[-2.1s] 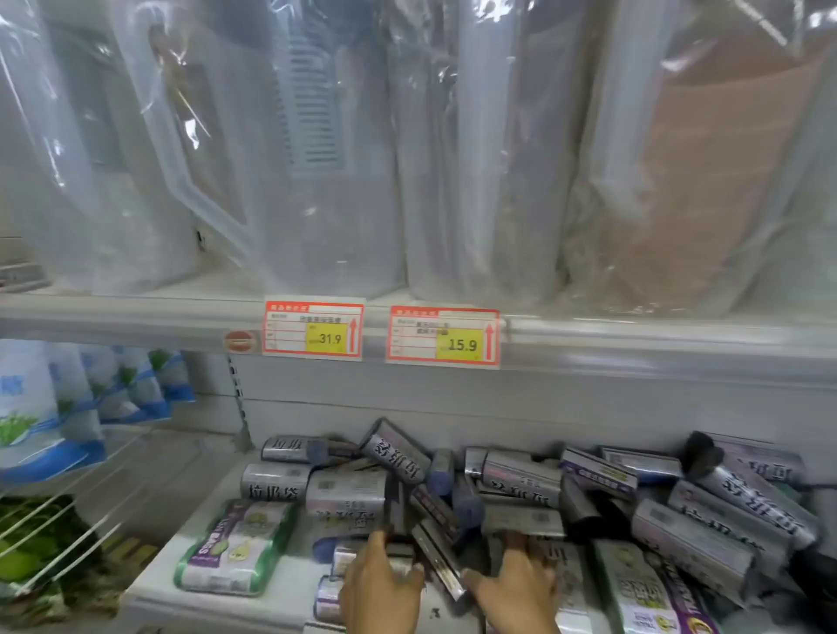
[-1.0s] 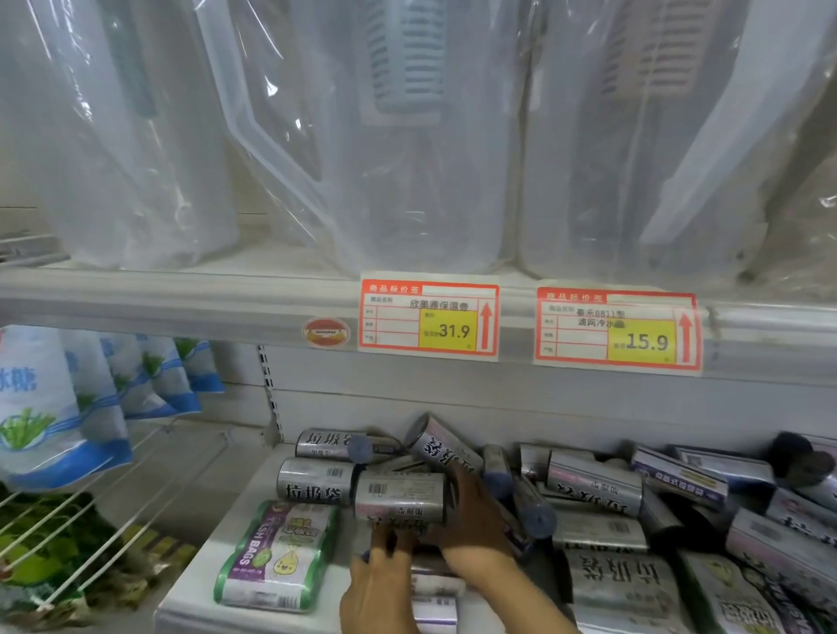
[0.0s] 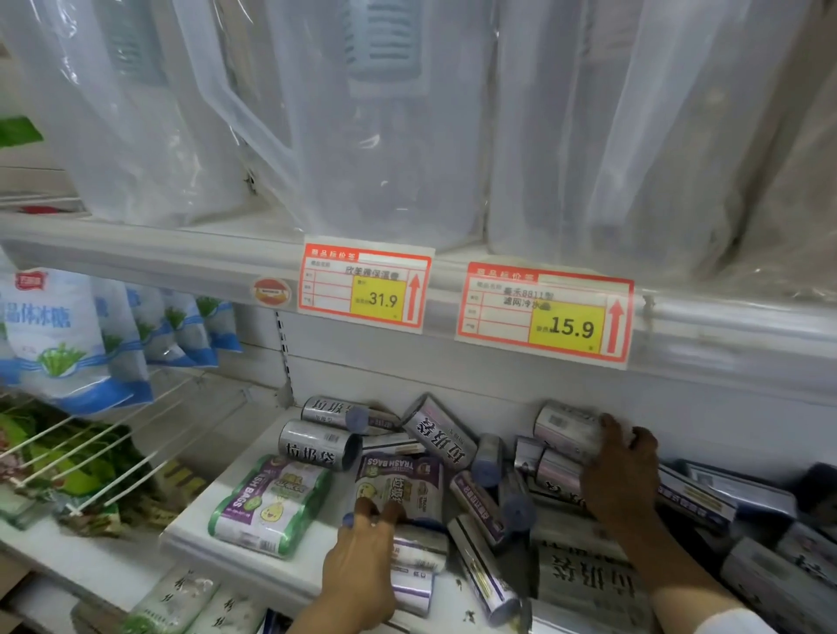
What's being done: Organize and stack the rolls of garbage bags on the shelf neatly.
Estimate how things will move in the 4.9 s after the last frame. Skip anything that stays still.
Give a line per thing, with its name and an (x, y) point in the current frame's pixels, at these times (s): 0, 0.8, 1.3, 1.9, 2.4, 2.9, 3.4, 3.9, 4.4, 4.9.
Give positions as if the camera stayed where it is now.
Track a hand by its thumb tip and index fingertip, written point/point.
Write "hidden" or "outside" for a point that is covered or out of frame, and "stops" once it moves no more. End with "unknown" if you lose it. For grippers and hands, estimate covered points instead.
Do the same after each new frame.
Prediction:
silver garbage bag roll: (570, 430) (589, 443) stops
silver garbage bag roll: (439, 431) (439, 431) (439, 431) (439, 431) (419, 437) (425, 425) (483, 512) (443, 583) (437, 591) (458, 603)
purple trash bag pack: (399, 486) (383, 482) (378, 480) (342, 548) (329, 553) stops
white-labelled garbage bag roll: (412, 545) (360, 538) (372, 520) (387, 493) (376, 492) (384, 499) (392, 502) (391, 501) (389, 500) (370, 490)
white-labelled garbage bag roll: (403, 588) (362, 584) (372, 566) (389, 533) (369, 535) (369, 541) (359, 531) (357, 530) (348, 527) (346, 514)
slim purple-labelled garbage bag roll: (484, 569) (484, 569) (484, 569) (484, 569) (484, 569) (484, 569) (484, 569) (473, 544) (476, 547) (475, 540)
left hand: (379, 585)/(400, 506) (346, 578)/(364, 496) (345, 571)/(379, 463) (381, 537)/(394, 460) (364, 543)/(382, 457) (352, 550)/(383, 459) (383, 575)/(417, 477) (370, 573)/(409, 471) (382, 581)/(422, 471) (434, 595)/(425, 606)
right hand: (598, 477)/(605, 423) (401, 502)/(413, 485) (390, 485)/(386, 472) (386, 539)/(401, 466) (398, 473)/(416, 421) (424, 452)/(447, 414) (468, 536)/(486, 485) (442, 622)/(459, 536) outside/(455, 603) (486, 581)/(488, 508)

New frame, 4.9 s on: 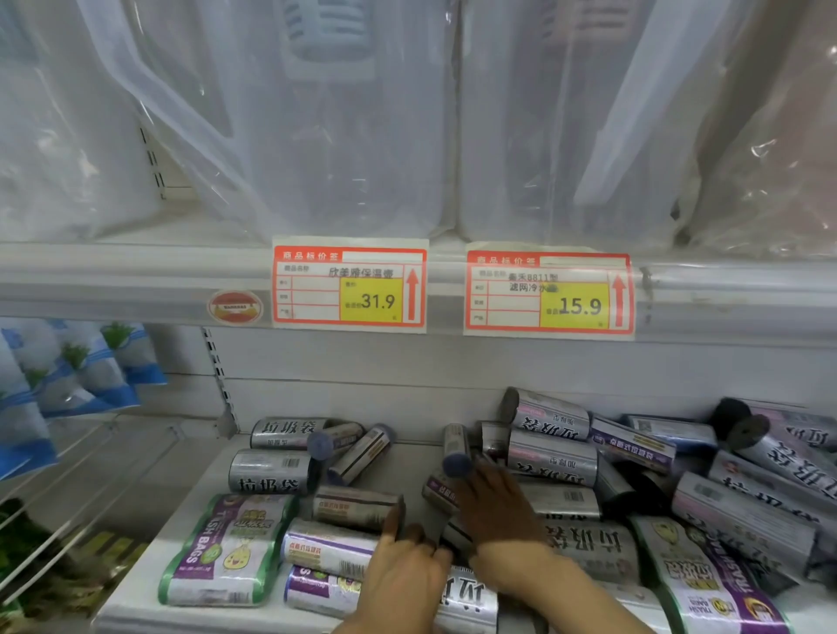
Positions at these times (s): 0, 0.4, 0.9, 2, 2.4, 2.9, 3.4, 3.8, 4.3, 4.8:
silver garbage bag roll: (458, 601) (458, 603) (443, 574) stops
slim purple-labelled garbage bag roll: (460, 533) (447, 488) (428, 429) (404, 404) (338, 411) (374, 456) (380, 457) (368, 459) (362, 460) (361, 455)
slim purple-labelled garbage bag roll: (447, 494) (443, 494) (462, 491) (436, 456) (387, 448) (410, 449) (420, 432) (420, 448) (391, 428) (372, 430)
slim blue garbage bag roll: (335, 439) (335, 439) (335, 439) (383, 478) (358, 482) stops
slim blue garbage bag roll: (360, 455) (360, 455) (360, 455) (388, 455) hidden hidden hidden hidden hidden hidden
left hand: (432, 600)/(423, 613) outside/(412, 624) (440, 555)/(420, 554) (372, 465)/(379, 445) (379, 437)/(352, 425) (357, 446)/(356, 422) (371, 460)/(387, 426) (371, 464)/(384, 444) (358, 462)/(373, 438) (352, 453)/(355, 417)
right hand: (478, 571)/(467, 498) (461, 532)/(454, 463) (444, 476)/(428, 415) (418, 445)/(405, 395) (359, 452)/(345, 400) (394, 449)/(397, 415) (397, 421)/(425, 387) (403, 413)/(416, 402) (380, 426)/(399, 395) (410, 411)/(400, 391)

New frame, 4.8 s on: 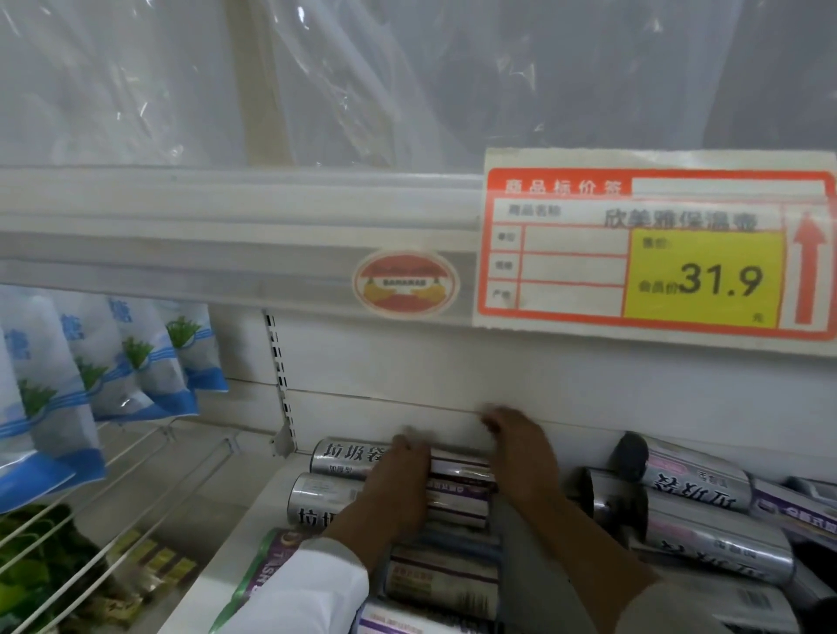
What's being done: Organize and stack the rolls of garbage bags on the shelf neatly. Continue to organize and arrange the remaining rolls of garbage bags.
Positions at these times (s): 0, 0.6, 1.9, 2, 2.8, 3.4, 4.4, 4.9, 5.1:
silver garbage bag roll: (327, 503) (327, 503) (327, 503) (327, 503) (324, 501) (349, 506) (510, 508) (560, 601) (546, 625)
silver garbage bag roll: (351, 459) (351, 459) (351, 459) (351, 459) (351, 459) (349, 454) (507, 439) (553, 532) (551, 548)
white-labelled garbage bag roll: (442, 582) (442, 582) (431, 593) (432, 592) (455, 600) stops
white-labelled garbage bag roll: (418, 622) (418, 622) outside outside outside stops
left hand: (431, 493)/(433, 447) (426, 496)/(410, 461) (400, 586)/(411, 566) (404, 597)/(415, 581) (385, 490)/(378, 451) (336, 503)/(363, 467) (485, 522)/(500, 456) outside/(565, 560) outside/(550, 567)
right hand: (500, 446)/(486, 420) (562, 519)/(569, 488) (452, 589)/(500, 525) (452, 591)/(500, 524) (560, 526)/(561, 480) (372, 465)/(376, 440) (532, 460)/(542, 425) (594, 560)/(594, 533) (579, 574)/(584, 547)

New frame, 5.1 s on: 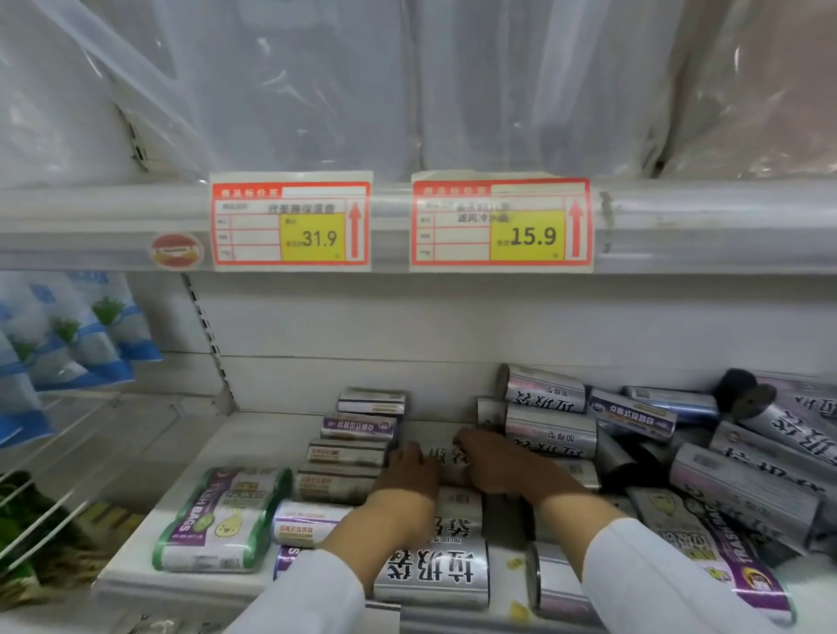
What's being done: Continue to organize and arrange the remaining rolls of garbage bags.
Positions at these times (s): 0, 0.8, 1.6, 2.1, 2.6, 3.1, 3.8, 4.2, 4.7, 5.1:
silver garbage bag roll: (543, 390) (543, 390) (518, 391) (463, 392) (458, 393) (453, 400) (463, 408) (451, 408) (443, 409) (443, 409)
silver garbage bag roll: (551, 431) (557, 430) (530, 434) (472, 429) (441, 434) stops
left hand: (414, 520)/(430, 467) (513, 489)/(492, 420) (494, 393)/(491, 364) (440, 387)/(441, 362) (436, 388)/(435, 363) (425, 388)/(430, 364) (447, 419)/(447, 373) (449, 426)/(442, 391) (597, 560)/(577, 474) (534, 604)/(543, 503)
right hand: (450, 468)/(462, 452) (525, 425)/(515, 406) (566, 453)/(551, 409) (496, 440)/(500, 401) (474, 450)/(470, 416) (484, 421)/(472, 395) (560, 438)/(565, 413) (537, 445)/(554, 414) (615, 539)/(618, 488) (565, 539)/(581, 500)

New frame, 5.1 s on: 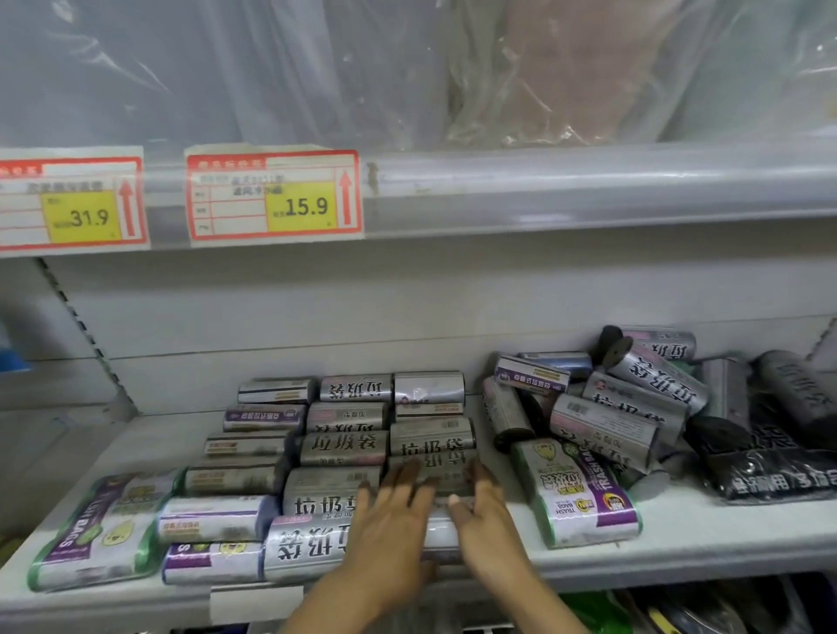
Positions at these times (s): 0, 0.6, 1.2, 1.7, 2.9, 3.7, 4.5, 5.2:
large silver garbage bag roll: (604, 431) (610, 432) (526, 434) (327, 491) (315, 485) stops
large silver garbage bag roll: (636, 404) (638, 399) (590, 389) (349, 436) (326, 442) stops
slim purple-labelled garbage bag roll: (531, 375) (531, 375) (531, 375) (531, 375) (512, 372) (431, 370) (263, 443) (228, 442)
slim blue garbage bag roll: (557, 365) (557, 365) (557, 365) (557, 365) (557, 365) (533, 364) (255, 388) (249, 404)
left hand: (426, 554)/(436, 464) (583, 453)/(610, 393) (531, 514)/(536, 430) (313, 503)/(335, 450) (520, 422)/(498, 374) (406, 377)/(417, 334) (225, 440)/(242, 396) (299, 429)/(283, 383)
right hand: (453, 492)/(472, 456) (668, 419)/(689, 414) (606, 402)/(622, 404) (368, 425)/(385, 404) (538, 400)/(540, 380) (527, 377)/(536, 342) (243, 406)/(258, 381) (327, 363)/(320, 348)

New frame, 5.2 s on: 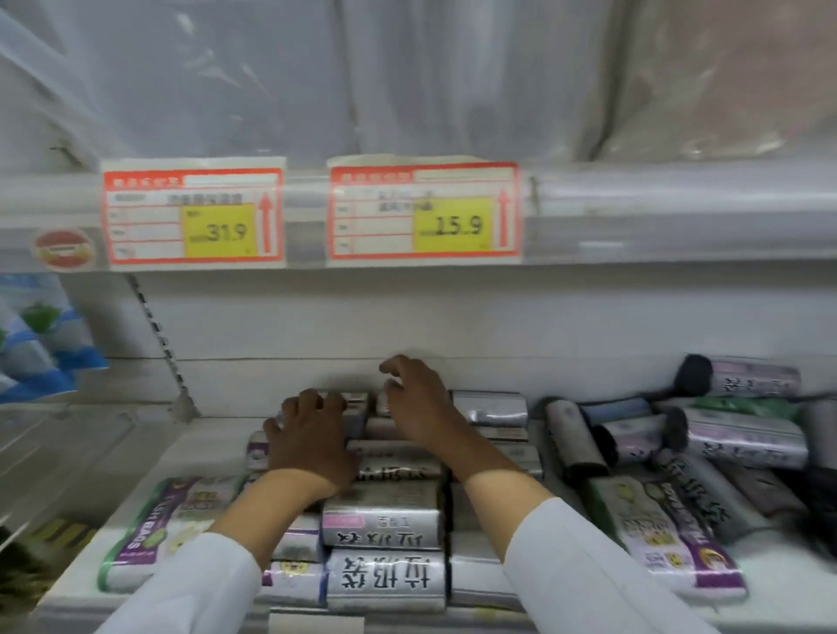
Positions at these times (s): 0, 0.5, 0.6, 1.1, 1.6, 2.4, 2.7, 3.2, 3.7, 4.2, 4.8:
silver garbage bag roll: (739, 437) (739, 437) (739, 437) (674, 425) (496, 400) (404, 418) (408, 429) (393, 425) (393, 425) (393, 425) hidden
slim purple-labelled garbage bag roll: (281, 451) (259, 453) stops
silver garbage bag roll: (574, 438) (574, 438) (574, 438) (574, 438) (560, 418) (419, 369) (420, 393) (403, 393) (403, 393) (403, 393) hidden
silver garbage bag roll: (634, 438) (634, 438) (634, 438) (634, 438) (634, 438) (634, 438) (634, 438) (634, 438) (640, 434) (546, 379) (381, 449)
silver garbage bag roll: (706, 494) (706, 494) (706, 494) (706, 494) (706, 494) (706, 494) (706, 494) (706, 494) (684, 473) (608, 415) (430, 395)
left hand: (360, 447)/(343, 397) (594, 449)/(578, 398) (633, 452)/(618, 405) (678, 444)/(680, 384) (495, 410)/(495, 368) (413, 413)/(415, 401) (410, 410)/(418, 375) (584, 432)/(574, 396) (633, 449)/(623, 413) (527, 397)/(519, 349) (346, 459)/(377, 409)
right hand: (390, 380)/(382, 363) (614, 422)/(606, 408) (664, 433)/(650, 411) (700, 448)/(682, 398) (540, 444)/(562, 407) (432, 387)/(426, 362) (437, 392)/(409, 372) (613, 445)/(614, 429) (705, 494)/(703, 466) (618, 444)/(636, 413) (442, 414)/(438, 381)

